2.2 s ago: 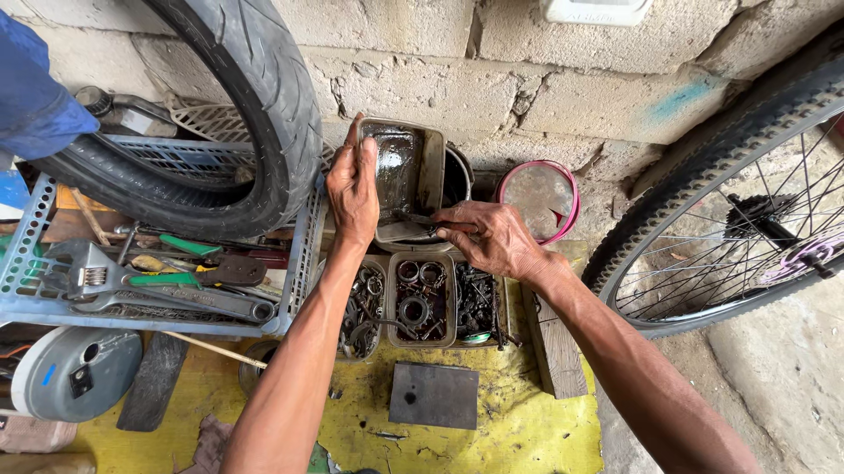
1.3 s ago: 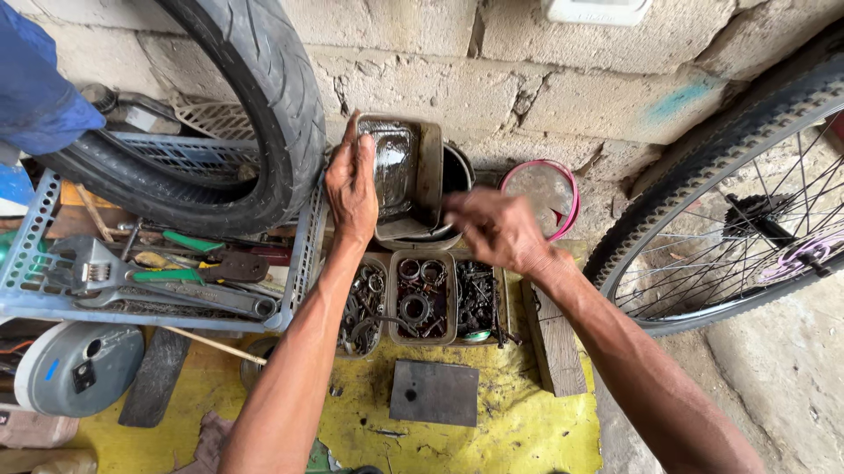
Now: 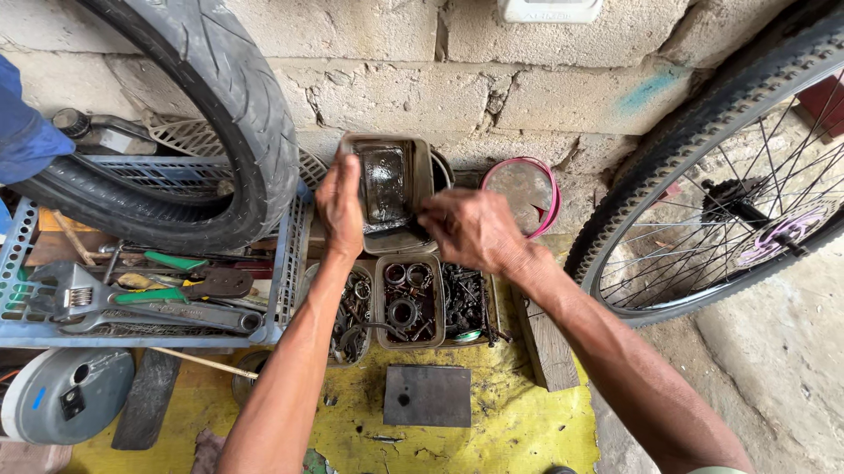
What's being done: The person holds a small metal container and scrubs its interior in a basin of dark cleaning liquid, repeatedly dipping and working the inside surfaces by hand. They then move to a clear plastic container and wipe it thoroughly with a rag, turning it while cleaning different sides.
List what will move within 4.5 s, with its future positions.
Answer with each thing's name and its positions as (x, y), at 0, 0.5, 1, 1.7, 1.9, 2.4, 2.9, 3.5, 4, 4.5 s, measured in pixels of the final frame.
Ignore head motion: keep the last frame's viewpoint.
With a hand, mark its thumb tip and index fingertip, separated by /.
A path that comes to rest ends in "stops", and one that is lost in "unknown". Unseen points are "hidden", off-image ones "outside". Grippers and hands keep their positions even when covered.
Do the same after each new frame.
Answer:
greasy rectangular container: (388, 192) (397, 192) (398, 189) (404, 190) (407, 188) (413, 178) (414, 178) (402, 177) stops
small dark cleaning brush with reddish handle: (422, 220) (395, 204) (398, 225) (407, 222) (422, 207) (410, 214) (405, 217) (411, 218) (426, 212) (475, 161)
left hand: (347, 161)/(343, 137) (350, 162)/(370, 159) (358, 158)/(360, 131) (375, 162)/(367, 132) (386, 164)/(376, 128) (406, 179)/(398, 141) (406, 177)/(399, 141) (380, 163)/(368, 126) (383, 174)/(366, 137) (370, 183)/(369, 160)
right hand: (428, 218)/(422, 205) (411, 224)/(401, 203) (407, 230)/(401, 209) (409, 231)/(409, 218) (426, 216)/(428, 203) (418, 233)/(409, 220) (419, 231)/(410, 219) (422, 232)/(413, 218) (429, 226)/(423, 213) (485, 158)/(484, 148)

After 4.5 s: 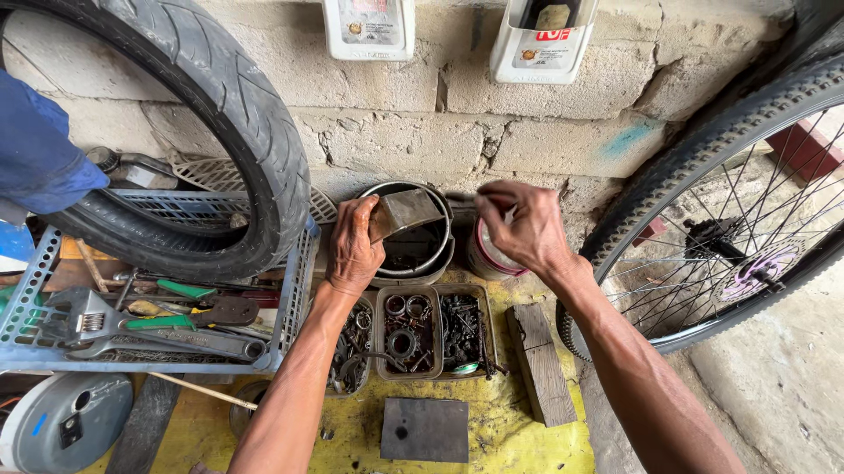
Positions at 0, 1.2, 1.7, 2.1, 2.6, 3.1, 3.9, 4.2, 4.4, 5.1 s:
greasy rectangular container: (402, 215) (381, 205) (378, 188) (377, 183) (359, 190) (361, 193) (313, 226) (330, 221) (340, 216) (381, 222)
small dark cleaning brush with reddish handle: (472, 199) (453, 232) (444, 229) (437, 286) hidden hidden (291, 412) (310, 410) (356, 382) (410, 258)
left hand: (374, 218)/(373, 197) (345, 186)/(334, 163) (342, 193)/(324, 166) (343, 191)/(321, 158) (325, 195)/(294, 162) (330, 198)/(302, 166) (264, 202)/(239, 176) (291, 202)/(272, 177) (310, 197)/(284, 172) (342, 193)/(338, 176)
right hand: (481, 197)/(480, 188) (460, 229)/(460, 229) (453, 230)/(454, 225) (440, 277)/(434, 281) (316, 430)/(315, 424) (305, 429)/(303, 415) (291, 409)/(295, 395) (312, 409)/(314, 404) (356, 379)/(355, 378) (425, 265)/(413, 248)

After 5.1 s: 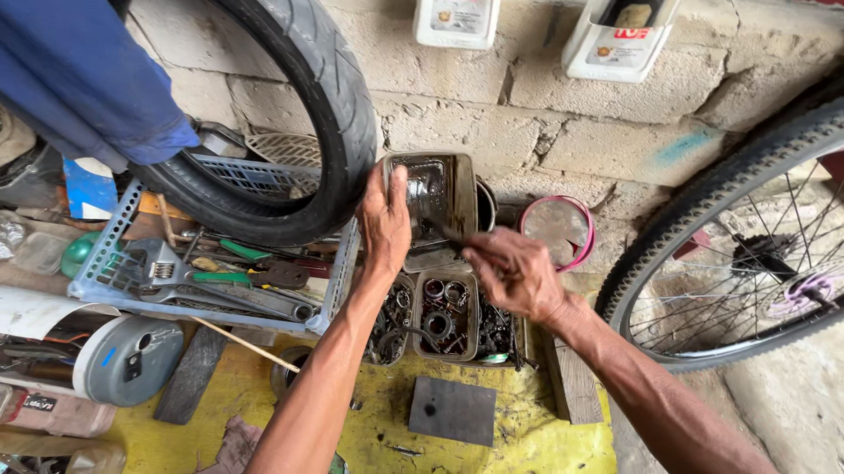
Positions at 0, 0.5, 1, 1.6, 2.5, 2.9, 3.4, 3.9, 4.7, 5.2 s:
greasy rectangular container: (430, 205) (441, 209) (449, 213) (440, 216) (446, 206) (443, 194) (454, 189) (453, 197) (455, 200) (446, 196)
small dark cleaning brush with reddish handle: (458, 240) (471, 200) (467, 213) (458, 238) (444, 253) (453, 253) (462, 229) (483, 191) (477, 184) (458, 225)
left hand: (399, 173)/(394, 159) (413, 175)/(401, 158) (421, 182)/(414, 167) (406, 187)/(413, 177) (417, 177)/(408, 147) (418, 169)/(403, 138) (438, 171)/(417, 135) (432, 165)/(417, 136) (429, 164)/(419, 136) (420, 163)/(413, 137)
right hand: (471, 247)/(462, 230) (492, 240)/(475, 211) (465, 219)/(463, 203) (467, 243)/(457, 232) (454, 256)/(448, 247) (461, 258)/(457, 252) (476, 244)/(471, 235) (490, 218)/(487, 198) (490, 216)/(488, 194) (476, 243)/(464, 226)

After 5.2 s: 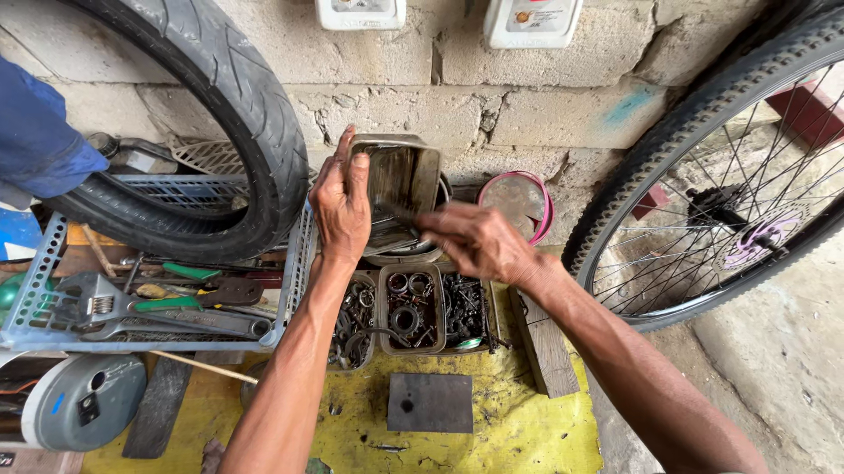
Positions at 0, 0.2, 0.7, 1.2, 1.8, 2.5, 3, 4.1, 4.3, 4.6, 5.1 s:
greasy rectangular container: (394, 188) (399, 185) (400, 187) (397, 185) (413, 177) (413, 173) (416, 177) (410, 176) (411, 179) (404, 174) (416, 175)
small dark cleaning brush with reddish handle: (409, 217) (399, 229) (411, 225) (409, 225) (414, 203) (419, 209) (412, 218) (417, 217) (416, 236) (433, 226) (436, 225)
left hand: (360, 158)/(351, 130) (366, 153)/(352, 123) (372, 155)/(359, 126) (364, 155)/(347, 125) (416, 179)/(391, 132) (412, 179)/(385, 135) (416, 182)/(392, 140) (404, 175)/(379, 135) (405, 175)/(385, 135) (395, 170)/(369, 132) (408, 172)/(381, 138)
right hand: (430, 233)/(415, 217) (421, 247)/(409, 229) (426, 241)/(413, 225) (427, 237)/(416, 221) (422, 220)/(412, 201) (428, 227)/(421, 211) (425, 234)/(417, 216) (428, 233)/(418, 220) (434, 253)/(421, 240) (449, 239)/(439, 230) (450, 240)/(444, 227)

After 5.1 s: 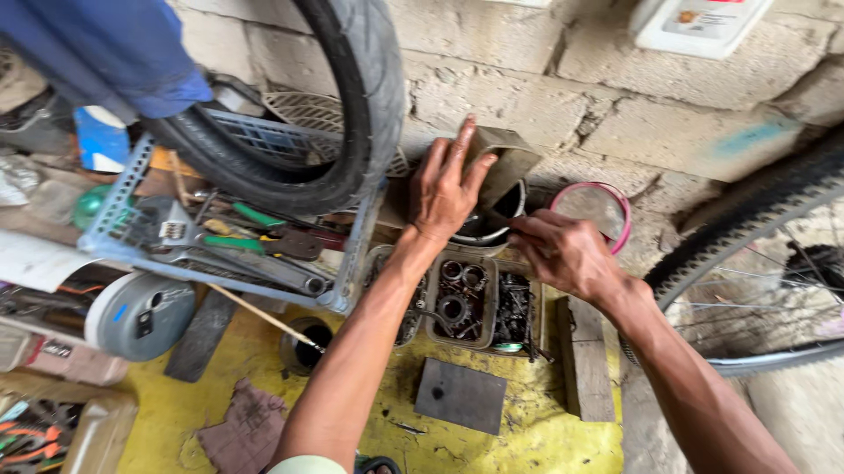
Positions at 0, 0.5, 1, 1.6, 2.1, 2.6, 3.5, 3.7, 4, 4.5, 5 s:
greasy rectangular container: (497, 166) (512, 149) (495, 162) (479, 169) (476, 165) (468, 175) (475, 176) (475, 164) (475, 156) (498, 150) (502, 154)
small dark cleaning brush with reddish handle: (505, 221) (513, 231) (530, 236) (515, 217) (506, 221) (505, 218) (496, 222) (530, 197) (536, 213) (490, 240) hidden
left hand: (489, 161)/(472, 121) (508, 161)/(487, 113) (500, 163)/(480, 122) (478, 161)/(458, 117) (460, 142)/(437, 104) (456, 141)/(432, 110) (463, 140)/(441, 109) (454, 140)/(438, 106) (452, 148)/(446, 110) (461, 144)/(448, 103) (449, 136)/(450, 110)
right hand: (516, 240)/(513, 226) (530, 246)/(519, 231) (536, 242)/(534, 235) (535, 226)/(532, 217) (521, 229)/(521, 220) (516, 226)/(512, 216) (515, 234)/(504, 222) (551, 211)/(549, 202) (558, 219)/(556, 212) (509, 262)/(503, 251) (366, 379)/(360, 373)

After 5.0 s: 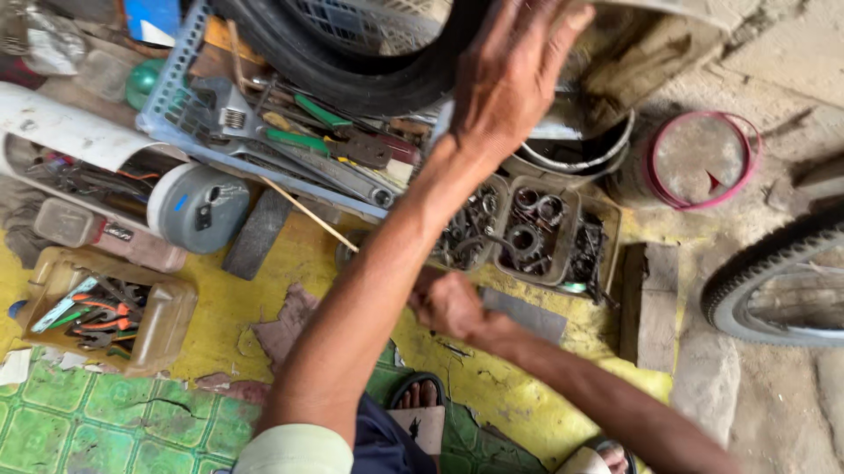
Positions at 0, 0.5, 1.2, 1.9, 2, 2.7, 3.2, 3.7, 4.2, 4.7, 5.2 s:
greasy rectangular container: (630, 59) (601, 91) (598, 92) (620, 118) (619, 123) (611, 125) (583, 135) (548, 120) (562, 138) (574, 147) (579, 154)
left hand: (566, 30)/outside (632, 26)/outside (567, 36)/outside (611, 107)/(596, 51) (609, 122)/(591, 73) (598, 104)/(574, 82) (575, 95)/(553, 82) (543, 80)/(521, 81) (545, 82)/(541, 95) (568, 91)/(549, 97) (567, 98)/(552, 105)
right hand: (415, 297)/(408, 290) (402, 291)/(402, 283) (586, 213)/(599, 206) (584, 164)/(587, 176) (584, 163)/(585, 175) (563, 209)/(557, 146) (554, 182)/(547, 186) (575, 168)/(584, 132) (534, 184)/(534, 111) (548, 182)/(552, 116) (581, 170)/(593, 94)

